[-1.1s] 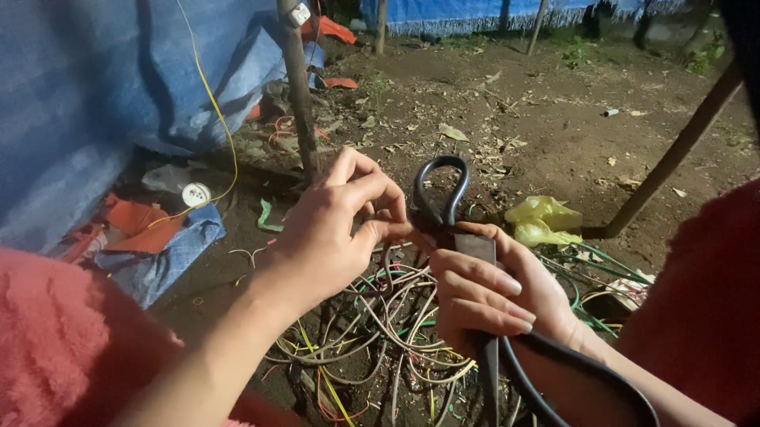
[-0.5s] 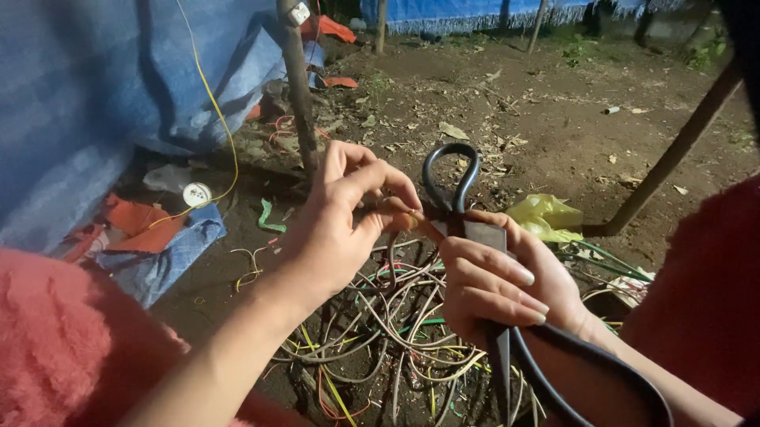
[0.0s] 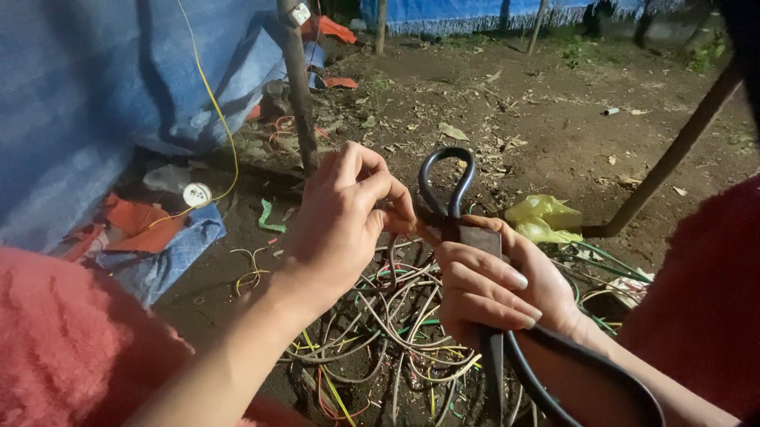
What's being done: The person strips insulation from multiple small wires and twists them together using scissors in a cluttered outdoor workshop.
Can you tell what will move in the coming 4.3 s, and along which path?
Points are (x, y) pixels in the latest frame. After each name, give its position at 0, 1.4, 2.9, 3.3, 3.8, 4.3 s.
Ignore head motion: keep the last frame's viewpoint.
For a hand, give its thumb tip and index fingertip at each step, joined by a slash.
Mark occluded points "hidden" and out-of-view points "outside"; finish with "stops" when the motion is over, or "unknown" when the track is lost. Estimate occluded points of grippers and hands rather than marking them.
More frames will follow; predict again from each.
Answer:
large black scissors: (482, 251) (510, 232) (429, 290) (418, 308) (450, 275) (457, 261)
thin wire with stripped copper ends: (407, 225) (398, 170) (392, 262) hidden hidden hidden
left hand: (392, 208)/(400, 212) (393, 190)/(403, 193) (381, 255)/(385, 267) (373, 278)/(393, 285) (378, 253)/(397, 262) (379, 243)/(399, 259)
right hand: (462, 216)/(425, 214) (491, 180)/(419, 163) (422, 263)/(407, 300) (413, 279)/(410, 329) (443, 242)/(440, 278) (443, 232)/(442, 244)

